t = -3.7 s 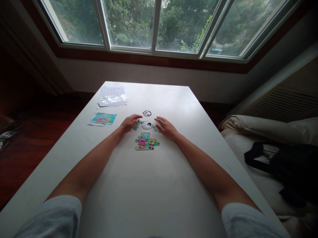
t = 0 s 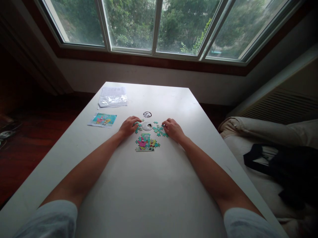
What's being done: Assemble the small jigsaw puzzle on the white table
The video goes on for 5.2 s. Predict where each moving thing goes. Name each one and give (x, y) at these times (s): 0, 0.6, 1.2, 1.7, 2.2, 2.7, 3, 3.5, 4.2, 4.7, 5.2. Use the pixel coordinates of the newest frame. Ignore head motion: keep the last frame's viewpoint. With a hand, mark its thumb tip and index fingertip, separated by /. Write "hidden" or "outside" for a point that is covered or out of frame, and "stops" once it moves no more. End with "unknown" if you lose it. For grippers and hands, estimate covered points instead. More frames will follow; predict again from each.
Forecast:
small turquoise jigsaw piece: (163, 126) (165, 126) (162, 124) (158, 127) (155, 130) (153, 136) (153, 137) (153, 137) stops
left hand: (137, 124)/(142, 122) (138, 124)/(142, 123) (149, 138)/(145, 137) (149, 142)/(144, 138) (147, 141)/(143, 137) (147, 142)/(143, 137) (146, 142)/(142, 136) (146, 141)/(142, 136) (147, 139)/(142, 136) (141, 126)/(137, 129) (138, 123)/(135, 126)
right hand: (165, 127)/(162, 126) (165, 127)/(164, 127) (162, 125)/(161, 123) (159, 125)/(160, 124) (155, 130)/(154, 128) (156, 137)/(152, 136) (157, 138)/(153, 137) (155, 138)/(153, 138) (162, 128)/(161, 129) (166, 130)/(163, 130) (160, 131)/(158, 131)

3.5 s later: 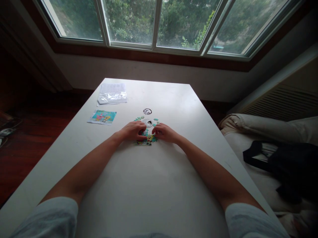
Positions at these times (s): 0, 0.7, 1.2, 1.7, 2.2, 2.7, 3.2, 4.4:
left hand: (147, 138)/(142, 133) (147, 136)/(142, 133) (141, 123)/(137, 126) (138, 119)/(135, 123) (132, 116)/(131, 119) (134, 116)/(133, 120) (132, 124)/(132, 125) (130, 128)/(131, 126)
right hand: (156, 135)/(153, 135) (163, 125)/(162, 126) (166, 126)/(164, 127) (160, 128)/(158, 127) (157, 129)/(155, 128) (156, 128)/(155, 128) stops

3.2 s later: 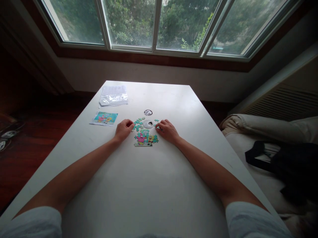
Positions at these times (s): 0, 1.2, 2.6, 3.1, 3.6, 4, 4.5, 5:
small turquoise jigsaw piece: (133, 127) (130, 127) (134, 129) (134, 130) (135, 133) (136, 137) stops
left hand: (134, 124)/(133, 126) (131, 129)/(133, 127) (135, 133)/(137, 130) (135, 133)/(136, 130) (135, 132)/(136, 132) (136, 137)/(137, 137) (136, 138)/(137, 138) (136, 139)/(137, 140)
right hand: (157, 129)/(155, 128) (158, 128)/(156, 126) (158, 127)/(156, 126) (158, 128)/(156, 127) (150, 138)/(148, 134) (150, 143)/(146, 135) stops

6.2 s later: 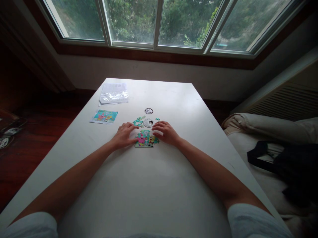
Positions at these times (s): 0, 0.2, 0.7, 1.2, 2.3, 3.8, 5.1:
small turquoise jigsaw edge piece: hidden hidden hidden hidden (163, 121) (162, 120) (151, 126)
left hand: (138, 139)/(140, 129) (136, 135)/(139, 128) (138, 137)/(140, 128) (140, 133)/(140, 123) (140, 125)/(144, 121) (150, 142)/(156, 137) (150, 126)/(150, 126)
right hand: (154, 134)/(152, 132) (160, 125)/(158, 125) (161, 126)/(159, 122) (165, 119)/(160, 118) (165, 120)/(161, 119) (162, 121)/(161, 119) (153, 128)/(154, 127)

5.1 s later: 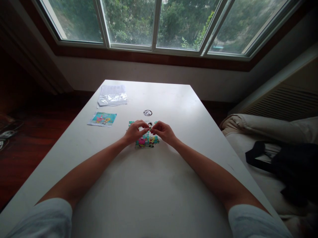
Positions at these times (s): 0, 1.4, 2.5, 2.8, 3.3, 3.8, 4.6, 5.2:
small turquoise jigsaw edge piece: (150, 129) (150, 130) (149, 131) (150, 131) (149, 131) (149, 131) (149, 131) (137, 140)
left hand: (149, 129)/(149, 129) (149, 129)/(149, 131) (149, 129)/(149, 131) (149, 130)/(148, 131) (149, 130)/(148, 132) (150, 131)/(148, 133) (148, 131)/(148, 133) (136, 140)/(135, 140)
right hand: (152, 131)/(154, 130) (152, 133)/(151, 132) (151, 135)/(151, 134) (151, 135)/(151, 134) (151, 136)/(151, 135) (151, 135)/(151, 135) (151, 136)/(151, 134) (148, 144)/(146, 138)

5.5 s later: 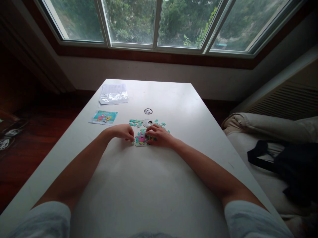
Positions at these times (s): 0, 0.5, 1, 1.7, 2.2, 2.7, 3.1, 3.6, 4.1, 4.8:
left hand: (133, 141)/(131, 142) (134, 140)/(132, 141) (133, 140)/(131, 143) (134, 142)/(132, 143) (134, 142)/(131, 144) (135, 141)/(131, 145) (134, 141)/(130, 145) (132, 143)/(130, 145) (139, 127)/(136, 126) (137, 126)/(137, 125)

